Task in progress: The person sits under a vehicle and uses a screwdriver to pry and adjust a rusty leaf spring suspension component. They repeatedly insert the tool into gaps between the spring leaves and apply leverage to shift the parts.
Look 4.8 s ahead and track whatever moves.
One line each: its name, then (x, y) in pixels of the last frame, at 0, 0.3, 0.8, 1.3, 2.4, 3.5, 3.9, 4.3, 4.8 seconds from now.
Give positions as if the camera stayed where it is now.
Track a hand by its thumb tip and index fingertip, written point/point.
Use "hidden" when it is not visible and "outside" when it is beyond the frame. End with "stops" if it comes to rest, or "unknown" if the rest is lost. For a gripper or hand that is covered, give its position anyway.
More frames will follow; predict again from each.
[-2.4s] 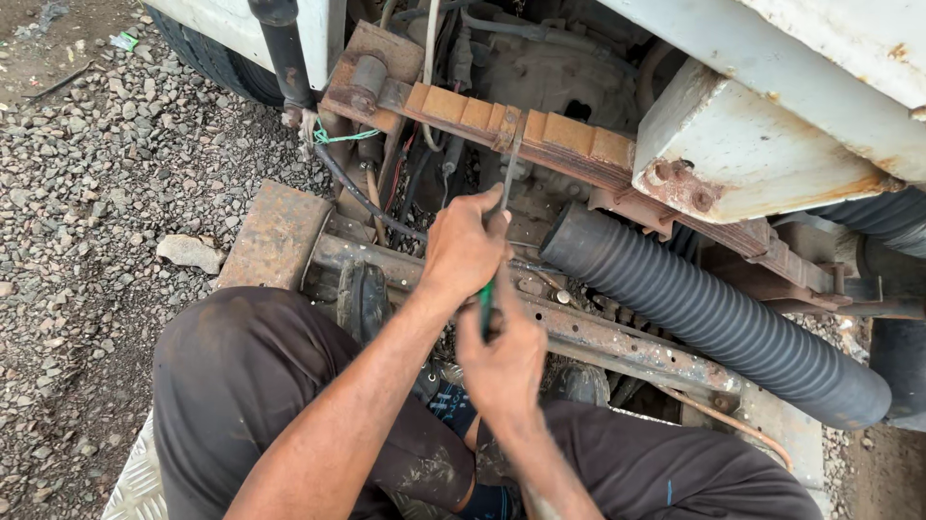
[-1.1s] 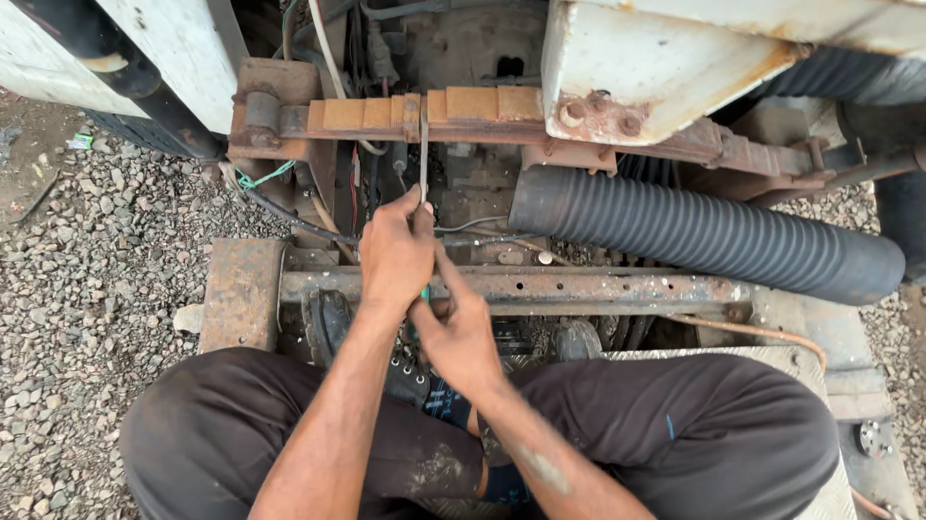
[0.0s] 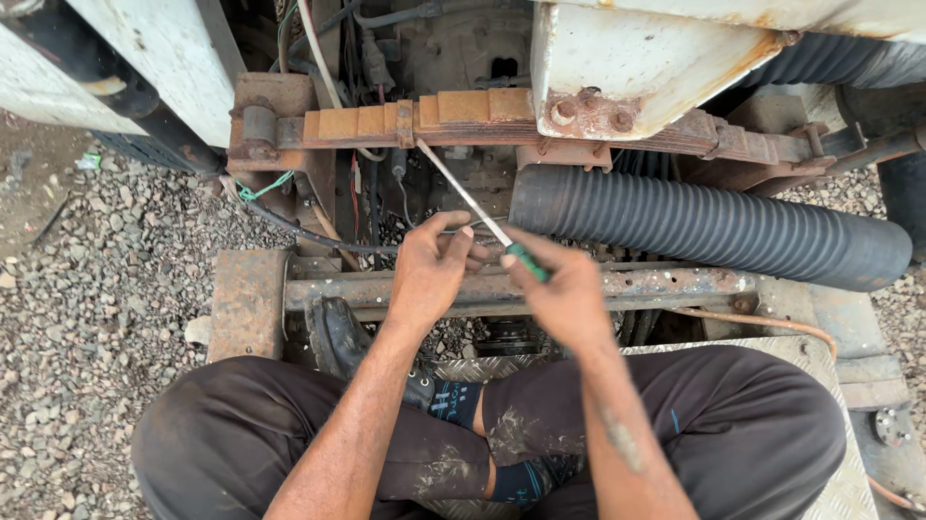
green-handled screwdriver: (485, 217) (531, 211) (556, 204) (529, 172) (510, 165) (479, 246) (483, 244) (479, 242) (480, 221)
left hand: (469, 233)/(473, 218) (453, 238)/(458, 226) (458, 239)/(464, 233) (466, 228)/(474, 222) (464, 236)/(466, 236) (478, 233)/(468, 192) (481, 238)/(476, 190) (477, 236)/(475, 189) (476, 221)/(479, 173)
right hand: (508, 266)/(509, 230) (553, 246)/(565, 222) (574, 233)/(593, 208) (559, 197)/(574, 171) (539, 223)/(530, 241) (483, 261)/(458, 264) (488, 260)/(472, 281) (485, 257)/(466, 276) (483, 238)/(464, 256)

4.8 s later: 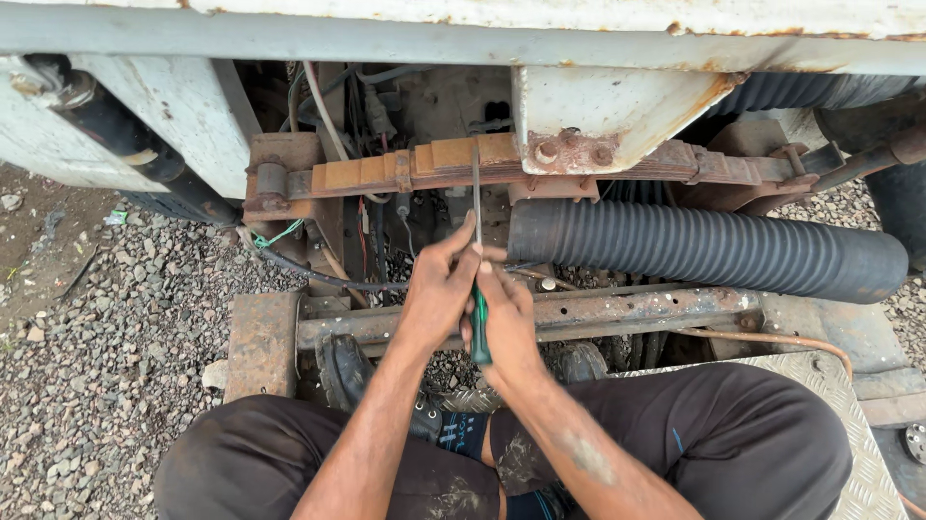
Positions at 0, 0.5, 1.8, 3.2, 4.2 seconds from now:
right hand: (483, 267)/(466, 285) (489, 252)/(468, 264) (498, 256)/(474, 251) (502, 256)/(476, 267) (492, 250)/(471, 270)

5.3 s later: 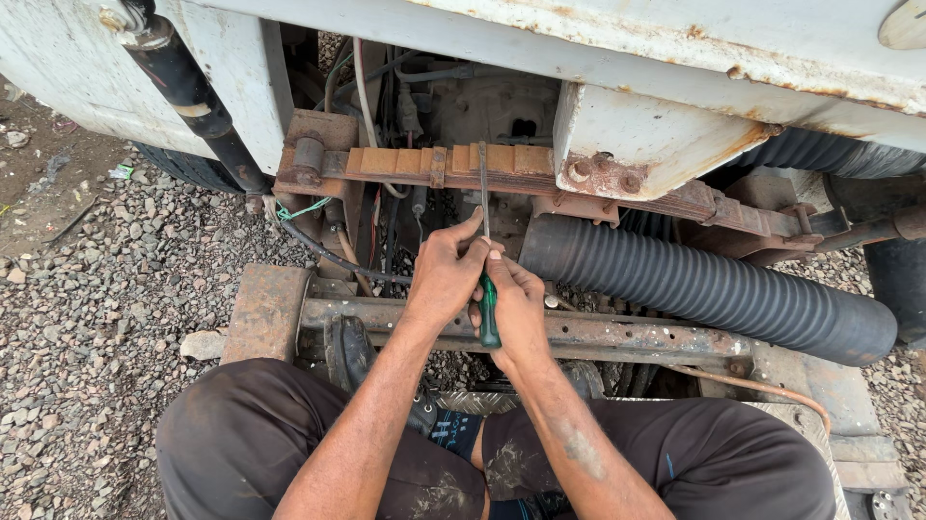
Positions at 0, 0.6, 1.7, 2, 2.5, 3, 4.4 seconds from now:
green-handled screwdriver: (486, 244) (477, 261) (494, 301) (520, 298) (530, 285) (615, 255) (648, 248)
left hand: (483, 243)/(478, 209) (471, 255)/(470, 223) (482, 252)/(489, 252) (504, 285)/(516, 283) (490, 265)/(505, 287) (490, 292)/(490, 284) (504, 323)/(503, 317)
right hand: (494, 255)/(473, 271) (485, 269)/(466, 289) (488, 299)/(468, 317) (516, 301)/(498, 310) (501, 303)/(507, 276) (604, 313)/(627, 248) (672, 290)/(665, 272)

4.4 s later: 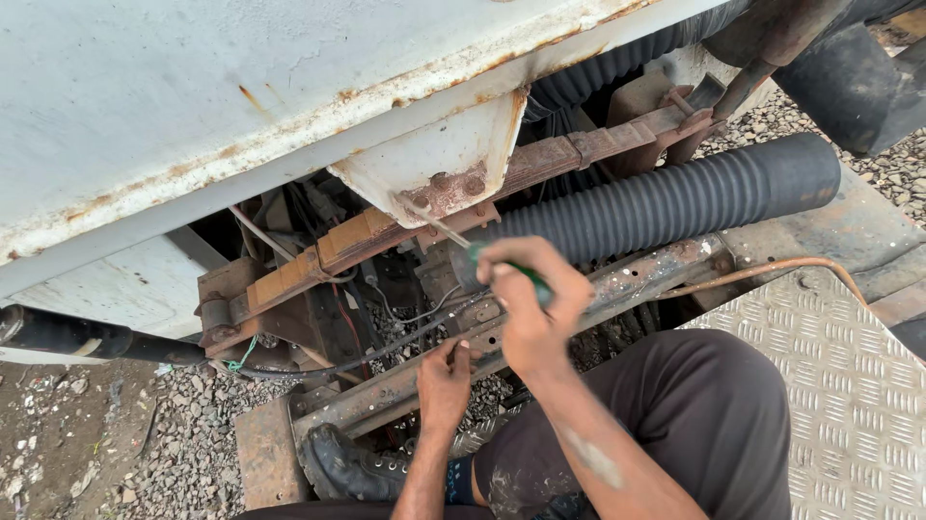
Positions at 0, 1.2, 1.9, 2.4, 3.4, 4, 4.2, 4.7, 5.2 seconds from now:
green-handled screwdriver: (467, 246) (474, 242) (518, 227) (494, 232) (444, 249) (461, 222) (454, 248) (434, 264) (423, 242)
left hand: (465, 345)/(467, 337) (473, 345)/(477, 343) (471, 340)/(477, 339) (473, 335)/(477, 332) (475, 337)/(476, 328) (477, 340)/(482, 335) (477, 338)/(479, 328) (492, 340)/(469, 318) (490, 340)/(473, 325)
right hand: (511, 268)/(494, 257) (515, 263)/(499, 257) (572, 245)/(557, 238) (535, 248)/(523, 243) (446, 296)/(433, 286) (470, 274)/(452, 257) (460, 305)/(444, 283) (418, 324)/(403, 308) (404, 286)/(392, 271)

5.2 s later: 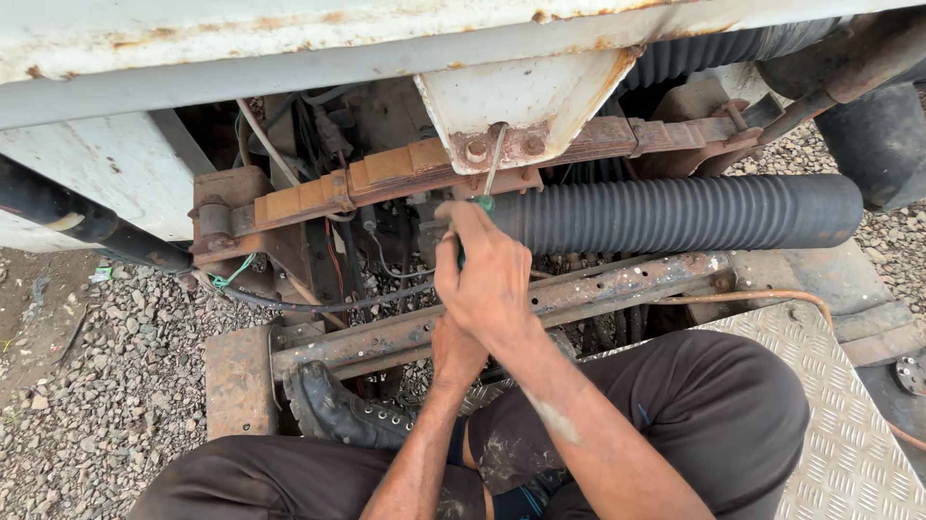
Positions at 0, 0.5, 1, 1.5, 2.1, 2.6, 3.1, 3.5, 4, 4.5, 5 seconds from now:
green-handled screwdriver: (485, 195) (513, 206) (681, 228) (663, 196) (660, 208) (647, 188) (645, 189) (660, 228) (638, 224) (700, 250) (748, 241)
left hand: (500, 313)/(482, 294) (487, 309)/(488, 301) (484, 309)/(483, 302) (478, 315)/(481, 316) (481, 314)/(483, 313) (482, 314)/(482, 314) (484, 311)/(486, 313) (483, 314)/(486, 314) (483, 314)/(483, 313) (512, 256)/(501, 212) (512, 151)/(518, 137)
right hand: (452, 237)/(444, 218) (510, 260)/(495, 228) (706, 213)/(690, 211) (728, 192)/(715, 180) (734, 186)/(688, 212) (717, 174)/(676, 191) (716, 180)/(681, 192) (756, 184)/(700, 213) (712, 188)/(668, 218) (762, 183)/(725, 213) (793, 194)/(760, 210)

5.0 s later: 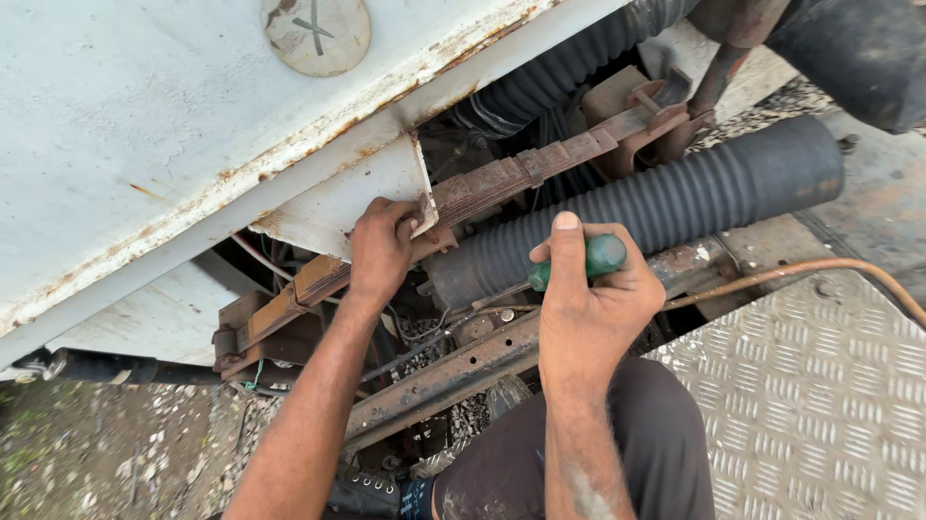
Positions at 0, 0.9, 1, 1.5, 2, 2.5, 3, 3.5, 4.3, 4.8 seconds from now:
green-handled screwdriver: (541, 276) (541, 236) (528, 237) (496, 244) (464, 265) (465, 305) (450, 356) (444, 344) (439, 347) (463, 339)
left hand: (414, 221)/(417, 206) (408, 215)/(414, 207) (403, 220)/(412, 207) (432, 277)/(439, 269) (433, 276)/(430, 259) (416, 251)/(417, 241) (419, 266)/(430, 258) (429, 287)/(445, 278) (436, 304)/(439, 281) (463, 301)/(474, 278)
right hand: (565, 218)/(550, 239) (585, 209)/(561, 224) (568, 209)/(548, 226) (534, 219)/(518, 238) (503, 253)/(482, 253) (474, 340)/(489, 279) (444, 364)/(442, 369) (443, 345)/(438, 363) (439, 345)/(426, 366) (466, 341)/(452, 353)

